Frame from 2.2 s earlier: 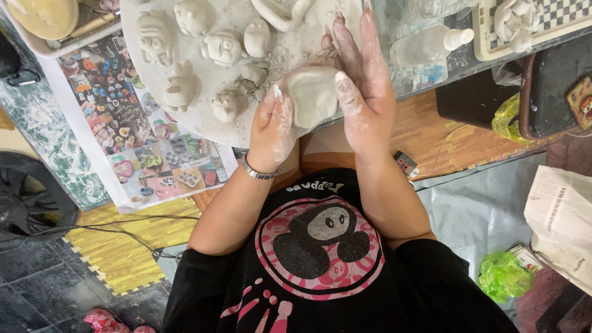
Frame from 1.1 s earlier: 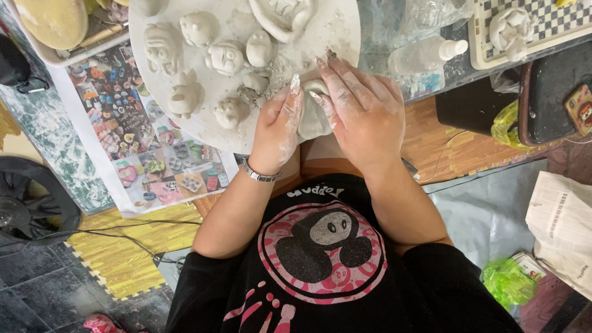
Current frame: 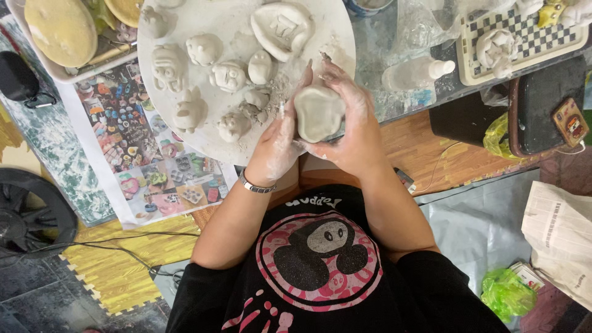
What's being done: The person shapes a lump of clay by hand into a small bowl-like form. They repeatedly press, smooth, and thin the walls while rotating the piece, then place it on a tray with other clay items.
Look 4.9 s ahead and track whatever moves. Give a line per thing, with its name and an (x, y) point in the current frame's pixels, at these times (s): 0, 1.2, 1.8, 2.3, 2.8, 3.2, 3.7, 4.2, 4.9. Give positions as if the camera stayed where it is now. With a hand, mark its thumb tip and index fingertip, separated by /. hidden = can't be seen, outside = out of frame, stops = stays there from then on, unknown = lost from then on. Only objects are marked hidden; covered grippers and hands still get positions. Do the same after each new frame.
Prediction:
small grey clay bowl: (319, 114) (310, 117) (310, 117) (307, 110) (306, 107) (309, 105) (290, 106) (319, 115) (305, 127)
left hand: (287, 109)/(309, 78) (290, 120)/(307, 91) (292, 118)/(306, 102) (283, 112)/(304, 78) (285, 108)/(298, 83) (286, 111)/(305, 86) (263, 119)/(286, 82) (249, 135)/(301, 92) (260, 114)/(304, 73)
right hand: (301, 141)/(331, 80) (324, 105)/(327, 65) (301, 125)/(309, 83) (288, 158)/(335, 63) (293, 143)/(328, 73) (295, 143)/(327, 80) (343, 138)/(351, 82) (334, 121)/(322, 114) (299, 116)/(315, 106)

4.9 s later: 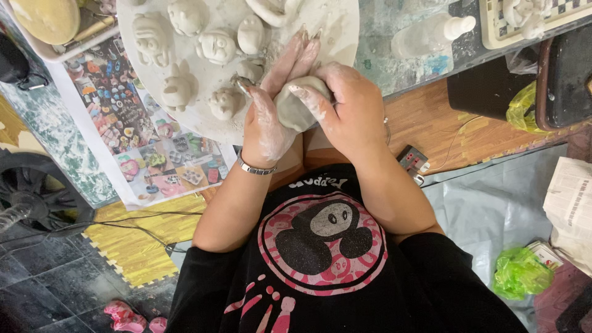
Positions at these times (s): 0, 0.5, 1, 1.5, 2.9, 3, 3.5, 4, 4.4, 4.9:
small grey clay bowl: (302, 104) (298, 96) (321, 84) (318, 86) (317, 85) (319, 85) (320, 99) (319, 101) (331, 65) (331, 98)
left hand: (249, 90)/(299, 41) (254, 85)/(293, 35) (309, 83)/(317, 61) (305, 73)/(308, 62) (308, 75)/(307, 62) (303, 74)/(305, 60) (311, 82)/(314, 71) (296, 77)/(311, 64) (269, 86)/(309, 52) (293, 78)/(313, 68)
right hand: (294, 92)/(313, 80) (294, 81)/(308, 74) (337, 54)/(352, 75) (330, 60)/(345, 78) (323, 68)/(322, 41) (342, 102)/(330, 33) (346, 74)/(329, 72) (350, 74)/(327, 70) (309, 118)/(363, 24) (325, 142)/(324, 54)

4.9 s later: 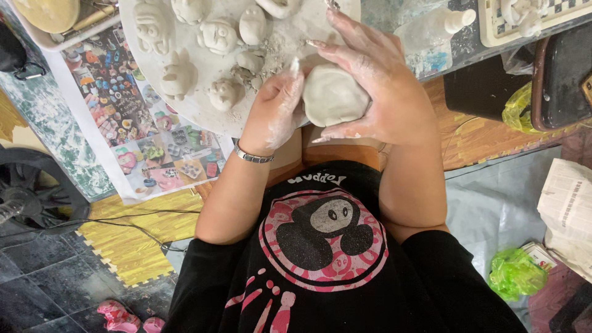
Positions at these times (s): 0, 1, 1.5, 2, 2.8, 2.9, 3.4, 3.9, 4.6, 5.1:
small grey clay bowl: (334, 95) (325, 75) (324, 74) (328, 78) (341, 96) (340, 97) (331, 89) (330, 94) (325, 66) (352, 68)
left hand: (297, 75)/(317, 66) (291, 81)/(310, 67) (288, 80)/(305, 69) (293, 84)/(298, 88) (319, 99)/(331, 77) (318, 97)/(328, 77) (292, 85)/(316, 65) (299, 79)/(305, 101) (277, 71)/(303, 53) (283, 89)/(328, 56)
right hand: (327, 139)/(328, 50) (368, 71)/(351, 36) (353, 74)/(348, 30) (388, 66)/(370, 17) (344, 73)/(341, 59) (360, 57)/(344, 61) (372, 92)/(359, 18) (372, 73)/(336, 61) (347, 96)/(375, 9) (330, 111)/(378, 23)

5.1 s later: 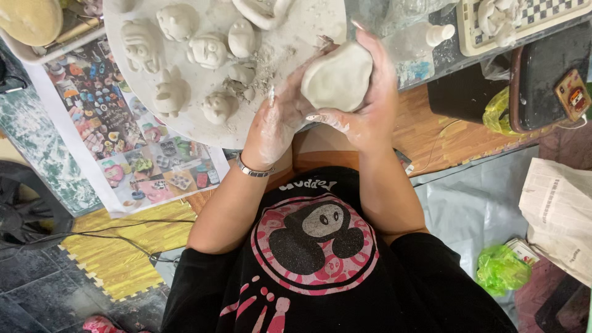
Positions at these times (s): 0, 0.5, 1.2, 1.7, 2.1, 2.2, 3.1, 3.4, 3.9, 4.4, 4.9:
small grey clay bowl: (338, 78) (312, 86) (254, 110) (272, 120) (267, 116) (268, 116) (270, 114) (270, 117) (269, 120) (266, 108) (265, 111)
left hand: (272, 100)/(314, 66) (250, 91)/(276, 42) (211, 80)/(273, 42) (236, 83)/(296, 54) (230, 81)/(292, 52) (227, 76)/(291, 48) (256, 76)/(297, 58) (259, 80)/(300, 55) (255, 85)/(297, 51) (246, 73)/(291, 42) (247, 76)/(290, 46)
right hand: (318, 120)/(360, 34) (284, 120)/(331, 34) (260, 155)/(265, 85) unknown

